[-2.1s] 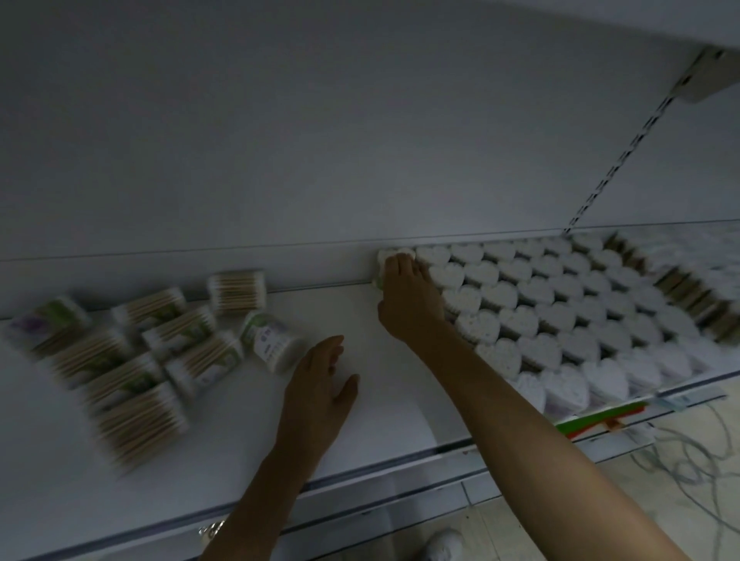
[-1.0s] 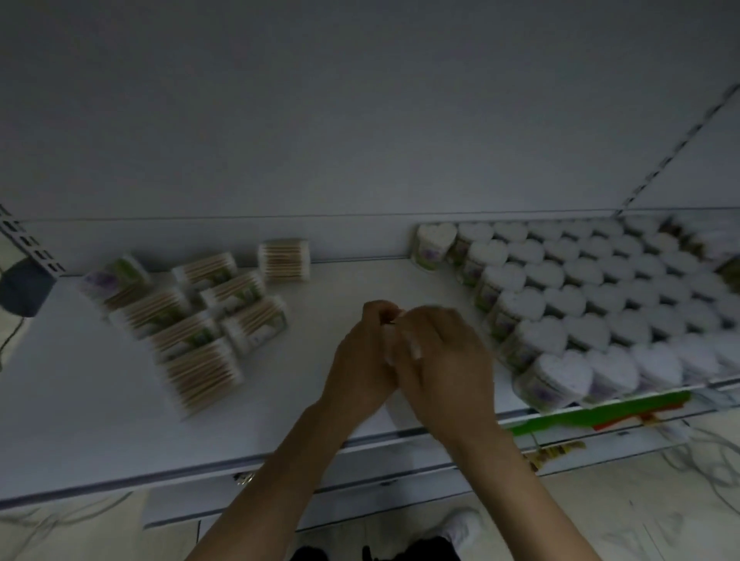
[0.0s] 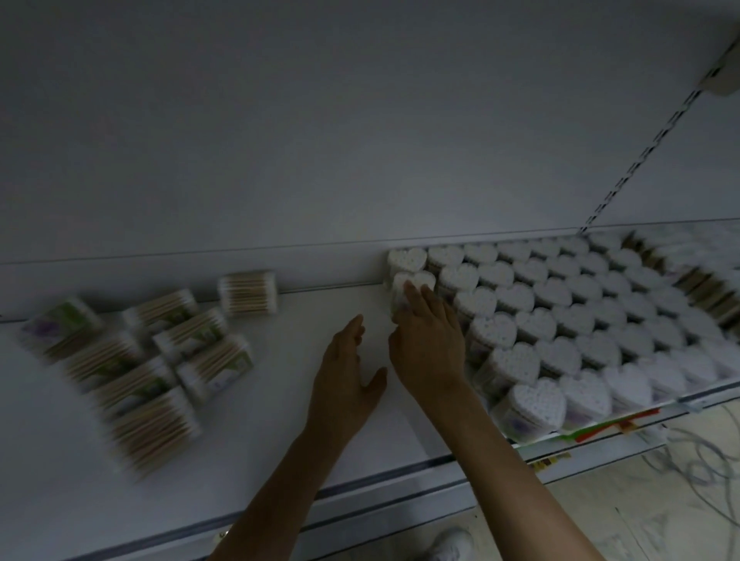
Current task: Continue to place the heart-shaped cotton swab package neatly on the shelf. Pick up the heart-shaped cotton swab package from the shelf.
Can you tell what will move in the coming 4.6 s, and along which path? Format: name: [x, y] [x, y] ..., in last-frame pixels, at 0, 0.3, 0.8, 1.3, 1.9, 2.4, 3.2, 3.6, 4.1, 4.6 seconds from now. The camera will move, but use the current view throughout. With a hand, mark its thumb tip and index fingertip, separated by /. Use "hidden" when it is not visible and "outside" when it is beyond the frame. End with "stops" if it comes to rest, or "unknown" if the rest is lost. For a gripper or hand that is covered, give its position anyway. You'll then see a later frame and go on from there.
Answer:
heart-shaped cotton swab package: [247, 294] [247, 294] [247, 294] [261, 312] [392, 386] [425, 325] [422, 317] [431, 312] stops
heart-shaped cotton swab package: [215, 367] [215, 367] [215, 367] [215, 367] [215, 367] [215, 367] [215, 367] [215, 367] [272, 387] [393, 392]
left hand: [385, 369]/[358, 315] [386, 368]/[364, 316] [326, 387]/[322, 361] [277, 398]/[259, 371] [409, 400]/[386, 360] [426, 343]/[390, 295] [418, 331]/[396, 300] [251, 416]/[262, 405] [272, 428]/[227, 388] [413, 415]/[377, 354]
right hand: [402, 343]/[401, 330] [408, 329]/[406, 320] [302, 311]/[293, 285] [257, 315]/[272, 301] [385, 376]/[391, 358] [415, 352]/[422, 326] [415, 339]/[414, 316] [231, 364]/[227, 316] [286, 362]/[265, 364] [409, 408]/[407, 386]

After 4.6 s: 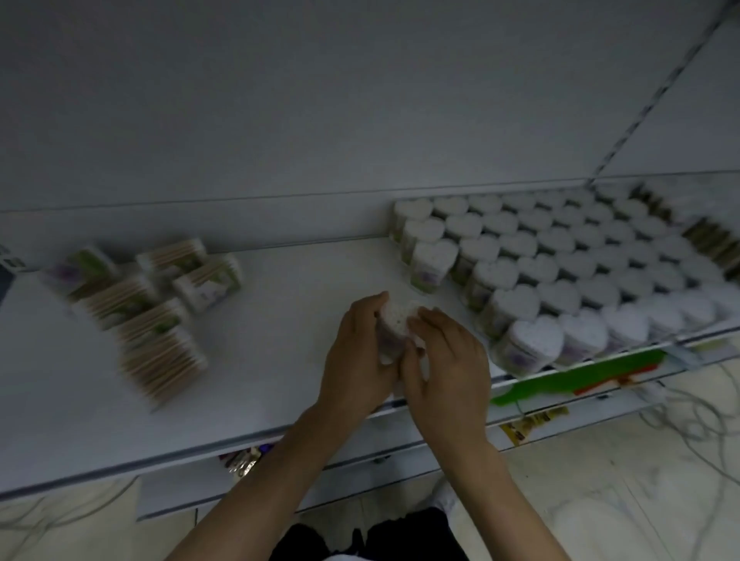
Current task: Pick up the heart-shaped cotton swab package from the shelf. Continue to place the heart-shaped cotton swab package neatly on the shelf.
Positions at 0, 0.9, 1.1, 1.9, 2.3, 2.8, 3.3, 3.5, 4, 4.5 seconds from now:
heart-shaped cotton swab package: [399, 327] [449, 289] stops
heart-shaped cotton swab package: [164, 364] [164, 364] [164, 364] [164, 364] [165, 378] [323, 358] [367, 343] [414, 345] [463, 320] [467, 315]
left hand: [418, 347]/[383, 294] [450, 321]/[415, 269] [449, 320]/[416, 267] [224, 369]/[238, 344] [117, 427]/[79, 394] [316, 348]/[324, 334] [381, 351]/[362, 326] [431, 375]/[405, 325] [462, 352]/[417, 302] [457, 347]/[423, 314]
right hand: [415, 340]/[412, 322] [457, 305]/[454, 287] [455, 306]/[456, 287] [280, 356]/[275, 312] [173, 401]/[158, 347] [326, 340]/[307, 334] [371, 357]/[370, 330] [428, 358]/[424, 338] [472, 353]/[465, 339] [473, 360]/[471, 342]

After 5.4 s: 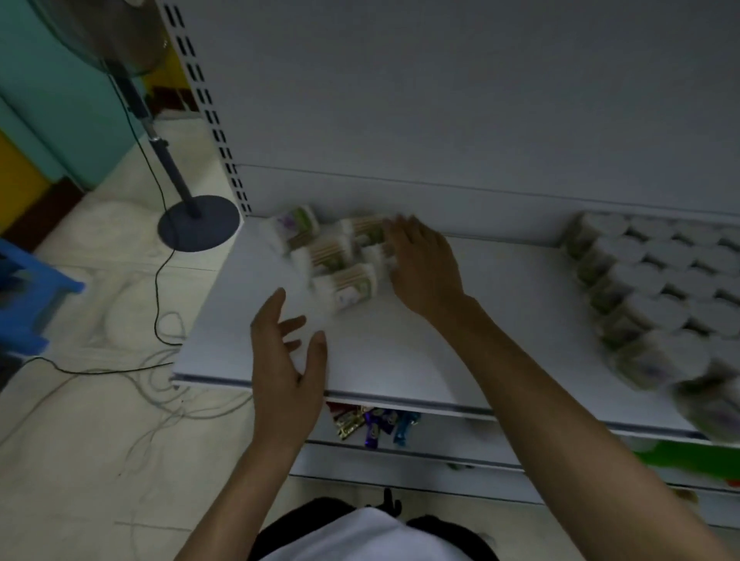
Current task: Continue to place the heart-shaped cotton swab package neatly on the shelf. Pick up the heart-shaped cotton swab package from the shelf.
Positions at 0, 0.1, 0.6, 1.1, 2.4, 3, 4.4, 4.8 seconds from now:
heart-shaped cotton swab package: [380, 257] [385, 258] [453, 340] [635, 398] [683, 396] stops
heart-shaped cotton swab package: [323, 256] [323, 256] [323, 256] [323, 256] [323, 256] [323, 256] [471, 327] [545, 269]
left hand: [316, 332]/[281, 288] [316, 337]/[295, 295] [469, 365]/[443, 288] [650, 443]/[636, 364] [719, 445]/[680, 357] [708, 440]/[628, 341] [479, 349]/[479, 305] [537, 320]/[519, 261]
right hand: [399, 267]/[391, 222] [399, 280]/[399, 254] [453, 347]/[449, 329] [652, 427]/[666, 391] [720, 436]/[696, 432] [737, 445]/outside [486, 319]/[489, 296] [544, 297]/[552, 268]

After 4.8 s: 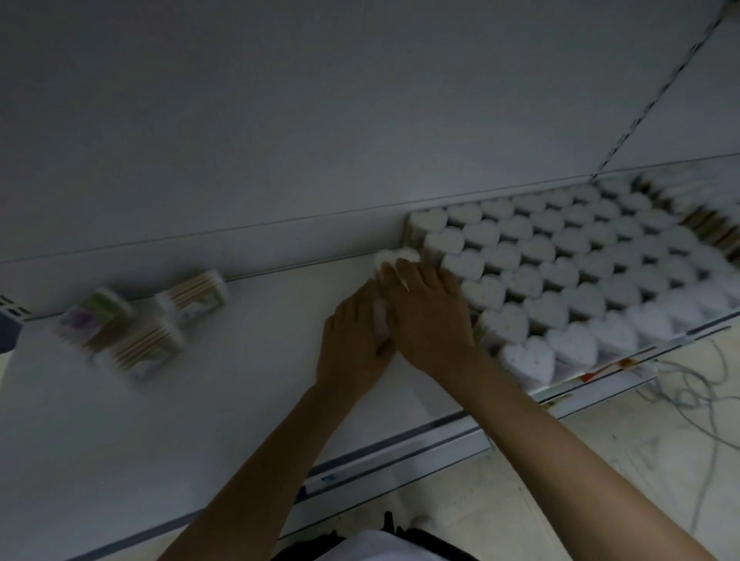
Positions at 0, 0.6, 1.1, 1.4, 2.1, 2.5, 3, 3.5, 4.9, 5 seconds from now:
heart-shaped cotton swab package: [395, 274] [390, 236] stops
heart-shaped cotton swab package: [142, 349] [142, 349] [162, 341] [162, 342] [374, 322] [399, 291] [404, 273] [403, 255] stops
heart-shaped cotton swab package: [193, 297] [193, 297] [193, 297] [193, 297] [193, 297] [193, 297] [193, 297] [193, 297] [197, 319] [210, 327]
left hand: [399, 330]/[367, 278] [385, 321]/[357, 279] [143, 406]/[94, 375] [117, 400]/[54, 374] [392, 344]/[358, 307] [390, 310]/[389, 294] [416, 313]/[387, 273] [413, 319]/[399, 283] [225, 363]/[157, 312] [235, 362]/[175, 306]
right hand: [396, 310]/[397, 277] [381, 264]/[387, 214] [172, 365]/[144, 314] [133, 380]/[136, 338] [389, 338]/[385, 330] [398, 315]/[396, 301] [414, 294]/[406, 279] [413, 287]/[404, 280] [194, 330]/[209, 296] [207, 312]/[227, 308]

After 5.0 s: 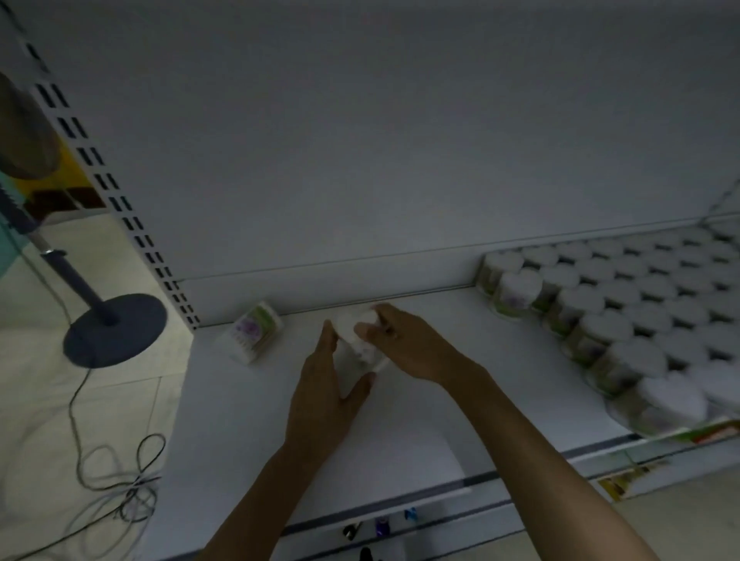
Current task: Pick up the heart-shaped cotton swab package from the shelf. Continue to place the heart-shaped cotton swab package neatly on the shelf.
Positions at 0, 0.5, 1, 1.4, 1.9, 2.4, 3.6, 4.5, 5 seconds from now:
heart-shaped cotton swab package: [361, 340] [424, 370] [509, 364] [552, 340] [538, 311] stops
heart-shaped cotton swab package: [251, 331] [251, 331] [251, 331] [251, 331] [251, 331] [251, 331] [268, 344] [547, 428] [564, 369]
left hand: [371, 376]/[328, 321] [437, 396]/[409, 358] [502, 371]/[492, 354] [578, 358]/[525, 312] [547, 350]/[512, 309] [525, 352]/[502, 309] [248, 456]/[237, 424] [546, 456]/[543, 390] [578, 387]/[554, 353]
right hand: [357, 327]/[365, 327] [416, 364]/[419, 334] [522, 389]/[513, 368] [575, 377]/[558, 346] [558, 340]/[548, 316] [544, 347]/[548, 314] [243, 364]/[250, 333] [552, 448]/[573, 397] [579, 399]/[573, 376]

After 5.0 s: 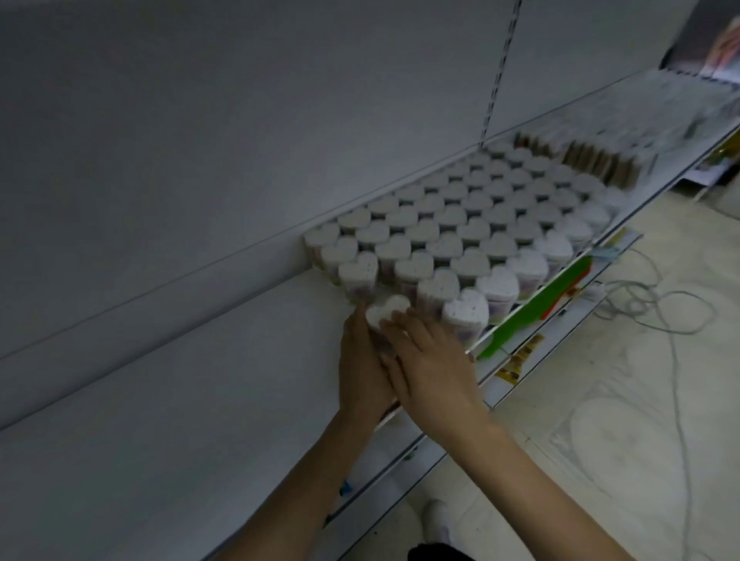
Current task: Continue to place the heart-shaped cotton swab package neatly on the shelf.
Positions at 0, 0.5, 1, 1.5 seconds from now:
heart-shaped cotton swab package: [387, 319] [375, 296] [377, 292] [382, 291]
left hand: [398, 332]/[379, 308] [391, 313]/[347, 293] [387, 301]/[348, 285] [395, 307]/[355, 296]
right hand: [388, 347]/[387, 326] [378, 320]/[376, 298] [383, 317]/[382, 293] [408, 294]/[402, 302]

